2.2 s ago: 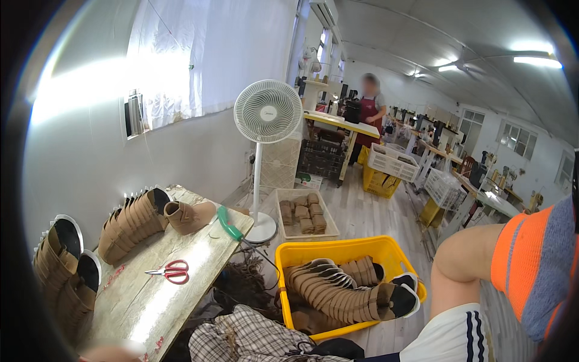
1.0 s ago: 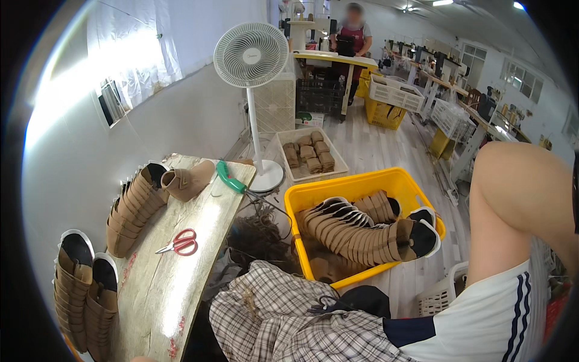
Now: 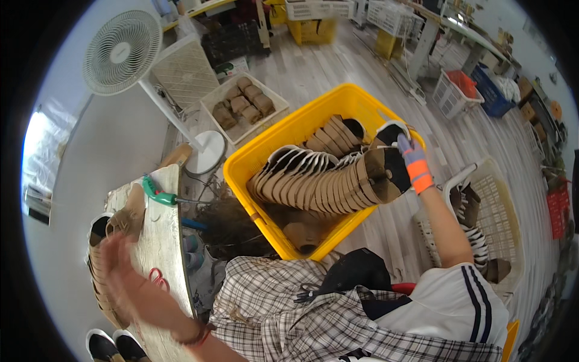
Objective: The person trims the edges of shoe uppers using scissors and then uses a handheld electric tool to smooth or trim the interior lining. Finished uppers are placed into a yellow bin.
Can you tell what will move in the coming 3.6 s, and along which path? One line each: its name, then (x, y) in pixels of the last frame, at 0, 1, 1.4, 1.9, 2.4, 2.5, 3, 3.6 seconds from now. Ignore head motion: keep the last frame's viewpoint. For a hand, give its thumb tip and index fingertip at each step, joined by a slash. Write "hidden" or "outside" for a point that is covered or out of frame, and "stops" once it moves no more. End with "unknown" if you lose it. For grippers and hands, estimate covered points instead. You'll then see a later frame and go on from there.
long nested stack of tan shoe uppers: (330, 188) (342, 191) (335, 184) (325, 166) (170, 271) (158, 292) (152, 316) (153, 326)
green electric cutter: (158, 193) (158, 193) (158, 193) (158, 193) (158, 193) (158, 193) (158, 193) (167, 174)
left hand: (146, 240)/(141, 217) (265, 186)/(263, 172) (268, 177)/(265, 170) (238, 177)/(230, 150) outside/(136, 358) outside outside outside
right hand: (401, 138)/(402, 141) (368, 182)/(360, 184) (379, 174)/(366, 176) (417, 153)/(395, 146) (230, 169)/(223, 177) (180, 211)/(175, 217) (141, 240)/(146, 244) (181, 180)/(181, 168)

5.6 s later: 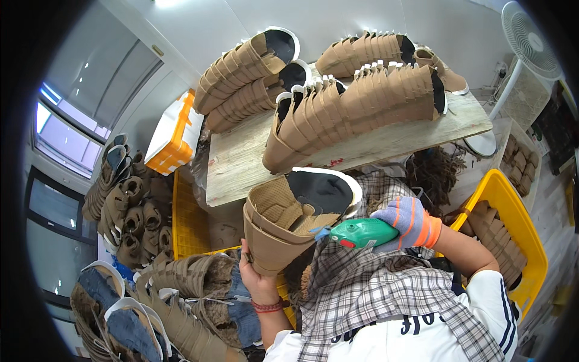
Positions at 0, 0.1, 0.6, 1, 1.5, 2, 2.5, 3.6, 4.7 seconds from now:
green electric cutter: (364, 233) (357, 236) (330, 233) (318, 222) (278, 195) (344, 182) (319, 199) (343, 193) (329, 221)
tan shoe upper with white toe: (301, 204) (288, 202) (231, 202) (230, 190) (221, 172) (219, 143) stops
tan shoe upper with white toe: (274, 248) (267, 252) (227, 255) (223, 234) (230, 225) (169, 165) (127, 178) (209, 220) (237, 227)
left hand: (240, 243)/(250, 228) (238, 252)/(248, 236) (265, 268)/(244, 248) (291, 248)/(278, 239) (290, 246)/(269, 237) (220, 191)/(219, 202) (240, 214)/(227, 195) (213, 240)/(215, 223) (217, 242)/(221, 231)
right hand: (378, 250)/(376, 219) (371, 253)/(370, 223) (347, 253)/(346, 225) (336, 247)/(338, 218) (303, 220)/(313, 195) (353, 207)/(364, 191) (335, 229)/(338, 201) (357, 218)/(361, 192) (347, 241)/(349, 214)

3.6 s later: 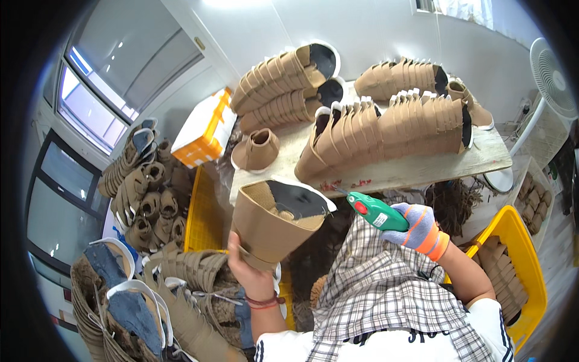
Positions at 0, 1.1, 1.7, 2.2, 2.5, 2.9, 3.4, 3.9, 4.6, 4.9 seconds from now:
green electric cutter: (377, 213) (359, 239) (382, 228) (403, 220) (404, 213) (401, 207) (392, 213) (387, 230) (359, 219) (356, 210)
tan shoe upper with white toe: (274, 222) (280, 232) (238, 119) (266, 126) (258, 140) stops
tan shoe upper with white toe: hidden hidden hidden hidden (312, 163) (275, 172) (298, 193) (308, 193) (289, 180) (282, 181)
left hand: (238, 241)/(243, 224) (238, 243)/(244, 233) (248, 142)/(243, 148) (262, 156)/(258, 152) (301, 178)/(300, 175) (262, 193)/(260, 184) (239, 206)/(251, 193) (250, 200)/(262, 188) (275, 230)/(264, 203) (295, 226)/(288, 212)
right hand: (382, 238)/(388, 214) (368, 258)/(373, 234) (386, 247)/(392, 224) (404, 241)/(409, 223) (404, 235)/(411, 218) (400, 229)/(410, 210) (397, 234)/(409, 209) (396, 249)/(404, 222) (369, 250)/(375, 216) (364, 240)/(371, 208)

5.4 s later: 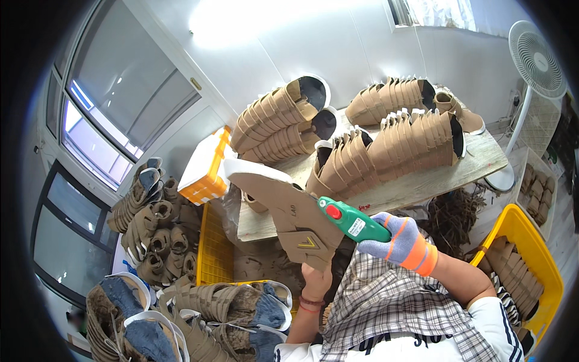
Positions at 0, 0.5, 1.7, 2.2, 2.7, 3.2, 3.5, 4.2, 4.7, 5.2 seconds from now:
green electric cutter: (353, 222) (389, 213) (370, 234) (378, 226) (384, 209) (391, 243) (382, 248) (372, 248) (404, 229) (399, 224)
tan shoe upper with white toe: (295, 215) (249, 176) (262, 186) (262, 186) (262, 186) (262, 186) (262, 186) (262, 186) hidden hidden
tan shoe upper with white toe: hidden hidden (305, 207) (317, 201) (335, 212) (302, 242) (307, 242) (279, 218) (257, 171) (257, 180)
left hand: (330, 256)/(332, 248) (260, 202)/(253, 200) (296, 239)/(289, 225) (335, 241)/(333, 236) (339, 258)/(332, 249) (251, 249)/(258, 240) (259, 247)/(265, 239) (276, 252)/(269, 241) (257, 191)/(247, 180) (327, 192)/(323, 186)
right hand: (360, 248)/(365, 228) (391, 235)/(400, 221) (374, 260)/(381, 237) (380, 253)/(388, 232) (387, 239)/(392, 222) (397, 262)/(406, 239) (390, 266)/(398, 243) (378, 270)/(384, 247) (404, 253)/(410, 233) (399, 246)/(408, 227)

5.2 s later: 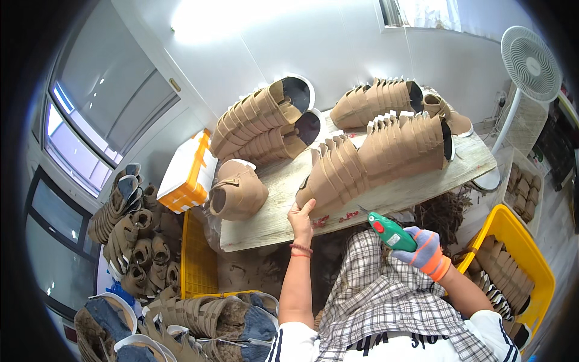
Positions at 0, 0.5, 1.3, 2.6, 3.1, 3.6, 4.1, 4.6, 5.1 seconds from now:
green electric cutter: (392, 233) (364, 238) (386, 219) (386, 264) (395, 248) (398, 243) (374, 231) (387, 232) (398, 213)
tan shoe upper with white toe: (315, 190) (296, 217) (330, 207) (258, 255) (237, 185) (239, 192) stops
tan shoe upper with white toe: hidden hidden hidden hidden hidden (321, 186) (294, 209) (325, 202) (346, 204)
left hand: (312, 200)/(309, 193) (289, 246)/(279, 234) (346, 257)/(344, 251) (252, 274)/(246, 259) (235, 197)/(221, 183) (319, 196)/(314, 189) (290, 240)/(281, 227) (336, 239)/(333, 232) (351, 251)/(355, 244)
right hand: (392, 255)/(400, 236) (369, 265)/(376, 241) (388, 246)/(392, 232) (392, 279)/(397, 257) (398, 268)/(403, 249) (399, 262)/(405, 245) (378, 256)/(386, 235) (388, 259)/(396, 238) (399, 241)/(403, 228)

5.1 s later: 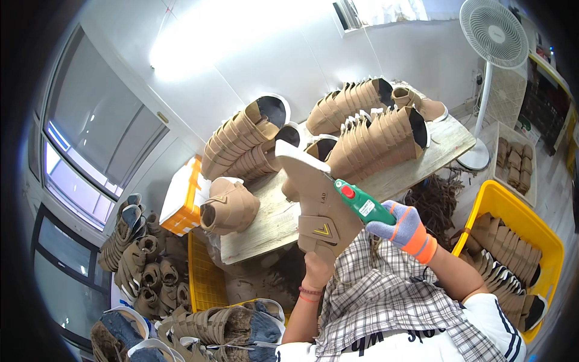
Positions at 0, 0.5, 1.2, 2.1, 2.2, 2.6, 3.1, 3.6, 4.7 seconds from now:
green electric cutter: (364, 204) (366, 225) (377, 216) (354, 248) (352, 248) (340, 242) (347, 220) (374, 218) (357, 221)
tan shoe upper with white toe: (320, 204) (304, 205) (293, 227) (279, 235) (277, 235) (277, 224) (253, 223) (228, 201) (222, 204)
left hand: (332, 247)/(334, 239) (323, 244)/(325, 237) (264, 243)/(266, 229) (247, 251)/(252, 238) (246, 252)/(251, 238) (263, 257)/(256, 241) (266, 261)/(259, 253) (216, 219)/(203, 203) (277, 230)/(270, 223)
right hand: (367, 228)/(373, 217) (370, 249)/(376, 233) (382, 239)/(389, 218) (364, 268)/(368, 244) (362, 269)/(366, 245) (349, 264)/(351, 238) (351, 245)/(356, 221) (376, 241)/(383, 221) (359, 242)/(369, 224)

